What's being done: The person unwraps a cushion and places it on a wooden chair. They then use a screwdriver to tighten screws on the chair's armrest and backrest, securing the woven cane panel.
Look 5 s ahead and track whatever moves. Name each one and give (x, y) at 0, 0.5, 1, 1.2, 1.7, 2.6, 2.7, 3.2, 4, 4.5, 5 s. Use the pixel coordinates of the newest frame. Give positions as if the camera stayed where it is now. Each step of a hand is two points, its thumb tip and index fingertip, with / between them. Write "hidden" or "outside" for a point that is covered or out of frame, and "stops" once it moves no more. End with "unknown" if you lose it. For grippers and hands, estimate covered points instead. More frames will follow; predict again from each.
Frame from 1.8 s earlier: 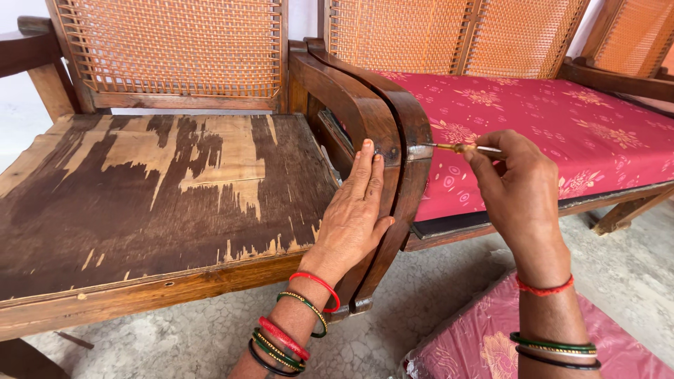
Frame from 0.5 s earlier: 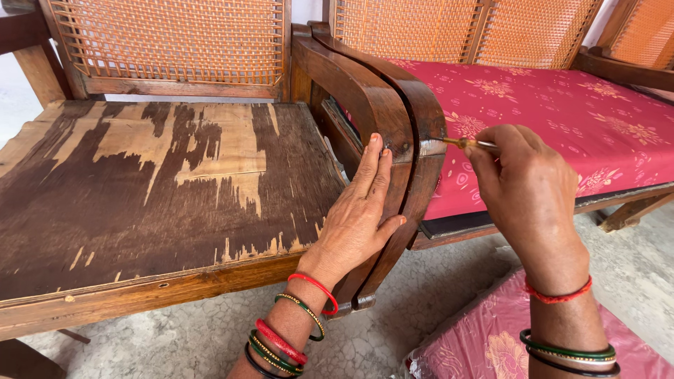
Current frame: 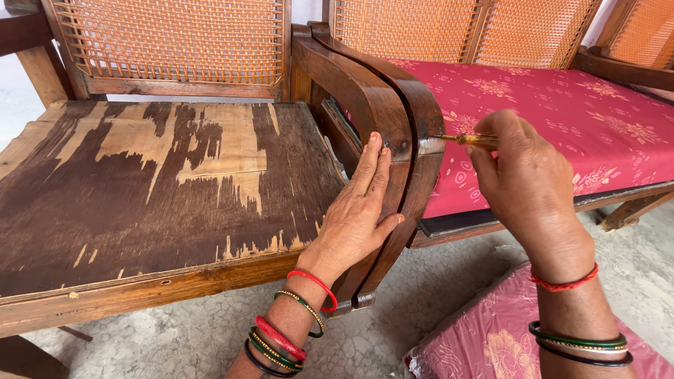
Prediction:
right hand: (469, 146)/(485, 129) (466, 145)/(486, 126) (466, 143)/(481, 141) (468, 144)/(481, 131) (474, 136)/(482, 141) (468, 150)/(479, 129) (466, 155)/(476, 139) (470, 145)/(484, 142) (473, 141)/(484, 137) (473, 146)/(473, 140) (466, 148)/(468, 141)

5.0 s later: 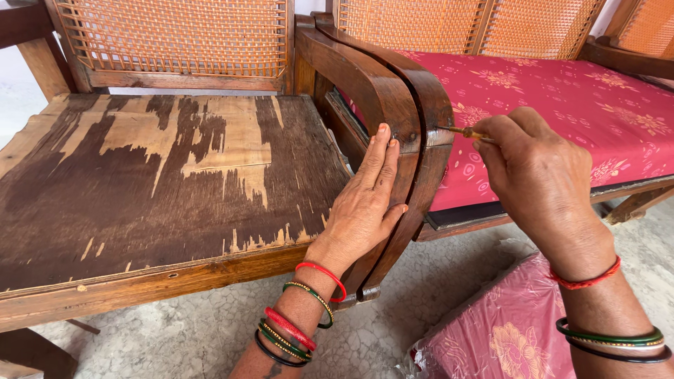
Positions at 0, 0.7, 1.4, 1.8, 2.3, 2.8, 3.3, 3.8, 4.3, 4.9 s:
small amber-handled screwdriver: (473, 134) (488, 134) (477, 130) (483, 134) (476, 128) (490, 140) (462, 145) (460, 141) (453, 139) (461, 140)
right hand: (478, 140)/(480, 132) (484, 141)/(504, 119) (483, 126)/(498, 140) (484, 144)/(491, 128) (474, 132)/(496, 136) (495, 144)/(505, 137) (468, 153)/(480, 143) (467, 147)/(470, 138) (458, 147)/(466, 138) (460, 148)/(474, 124)

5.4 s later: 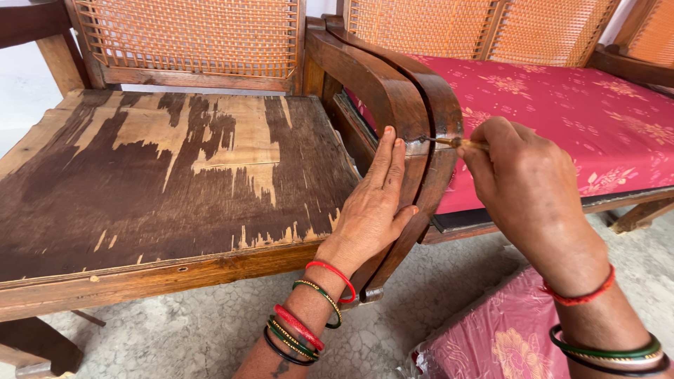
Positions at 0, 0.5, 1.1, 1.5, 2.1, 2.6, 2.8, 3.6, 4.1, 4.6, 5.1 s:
small amber-handled screwdriver: (463, 143) (466, 151) (471, 151) (465, 150) (469, 152) (456, 144) (453, 143) (466, 144) (455, 150) (479, 151) (451, 151)
left hand: (415, 211)/(398, 138) (415, 211)/(398, 139) (415, 211)/(397, 138) (415, 211)/(397, 140) (413, 211)/(398, 139) (414, 211)/(397, 139) (415, 211)/(397, 139) (416, 211)/(396, 138) (416, 210)/(397, 140) (419, 209)/(384, 133) (417, 208)/(388, 137)
right hand: (464, 147)/(483, 144) (465, 160)/(480, 145) (467, 159)/(486, 141) (467, 160)/(488, 157) (475, 162)/(486, 154) (485, 157)/(468, 143) (490, 157)/(463, 141) (470, 154)/(478, 144) (464, 160)/(476, 153) (481, 160)/(486, 153) (458, 158)/(460, 146)

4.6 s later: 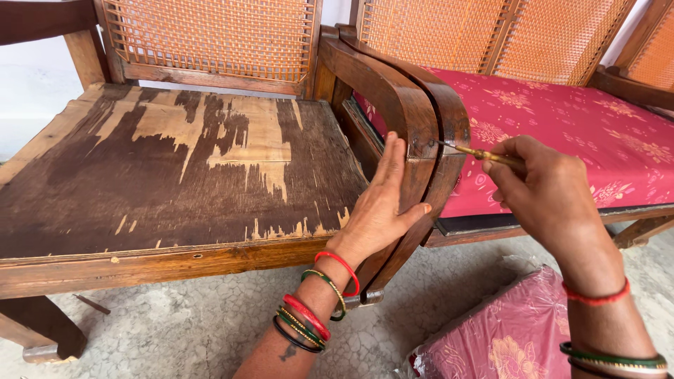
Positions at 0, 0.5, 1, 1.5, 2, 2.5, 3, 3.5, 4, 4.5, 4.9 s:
small amber-handled screwdriver: (484, 155) (459, 153) (452, 153) (449, 129) (406, 117) (351, 102) (292, 100) (270, 77) (283, 84) (296, 78) (305, 45)
left hand: (425, 208)/(394, 135) (423, 208)/(397, 139) (422, 208)/(398, 138) (401, 209)/(387, 141) (296, 201)/(297, 142) (279, 174)/(282, 134) (260, 149)/(264, 115) (244, 129)/(245, 97) (256, 125)/(246, 90) (269, 123)/(253, 94) (273, 116)/(257, 93)
right hand: (487, 163)/(491, 157) (466, 159)/(467, 148) (463, 161)/(465, 149) (457, 142)/(469, 135) (418, 128)/(418, 113) (357, 108)/(352, 89) (299, 114)/(292, 104) (282, 94)/(275, 82) (288, 101)/(283, 89) (303, 93)/(298, 84) (309, 58)/(306, 49)

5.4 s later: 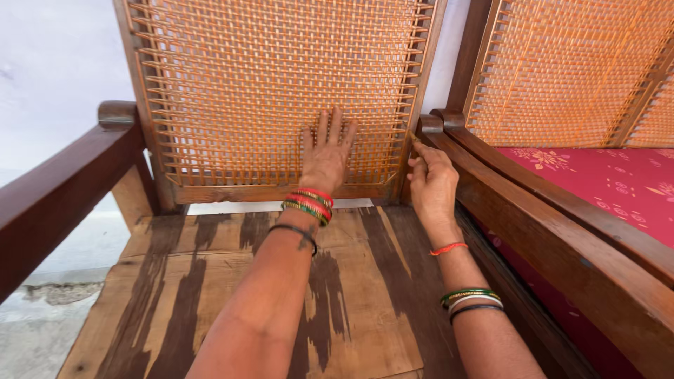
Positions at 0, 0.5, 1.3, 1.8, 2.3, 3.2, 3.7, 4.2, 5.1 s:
small amber-handled screwdriver: (416, 141) (426, 125) (437, 105) (436, 98) (431, 92) (434, 84) (435, 87) stops
left hand: (337, 162)/(353, 119) (326, 149)/(349, 116) (365, 146)/(374, 105) (358, 136)/(385, 99) (358, 139)/(386, 100) (357, 142)/(385, 102) (356, 139)/(386, 101) (346, 136)/(384, 102) (353, 137)/(387, 102)
right hand: (423, 160)/(415, 143) (428, 143)/(425, 127) (438, 124)/(440, 109) (441, 113)/(441, 101) (440, 109)/(437, 94) (438, 94)/(443, 80) (439, 91)/(446, 82) (440, 95)/(447, 83) (448, 91)/(450, 83)

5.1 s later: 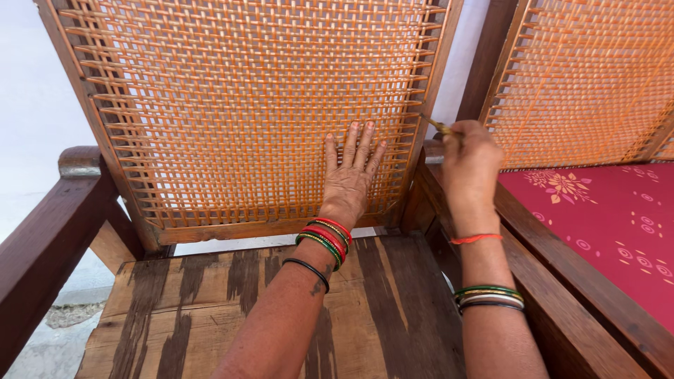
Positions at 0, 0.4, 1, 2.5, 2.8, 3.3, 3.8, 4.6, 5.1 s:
small amber-handled screwdriver: (443, 130) (443, 132) (445, 133) (413, 122) (409, 142) (411, 145) (412, 149) (420, 161) hidden
left hand: (347, 179)/(384, 140) (386, 179)/(380, 136) (427, 143)/(434, 156) (401, 146)/(407, 135) (414, 142)/(416, 121) (417, 147)/(418, 130) (423, 143)/(414, 126) (436, 160)/(425, 141) (414, 156)/(422, 142)
right hand: (452, 137)/(455, 128) (449, 139)/(451, 128) (450, 131)/(450, 136) (432, 149)/(445, 128) (432, 136)/(436, 114) (425, 149)/(430, 117) (420, 167)/(428, 139) (418, 165)/(423, 131) (416, 163)/(426, 127)

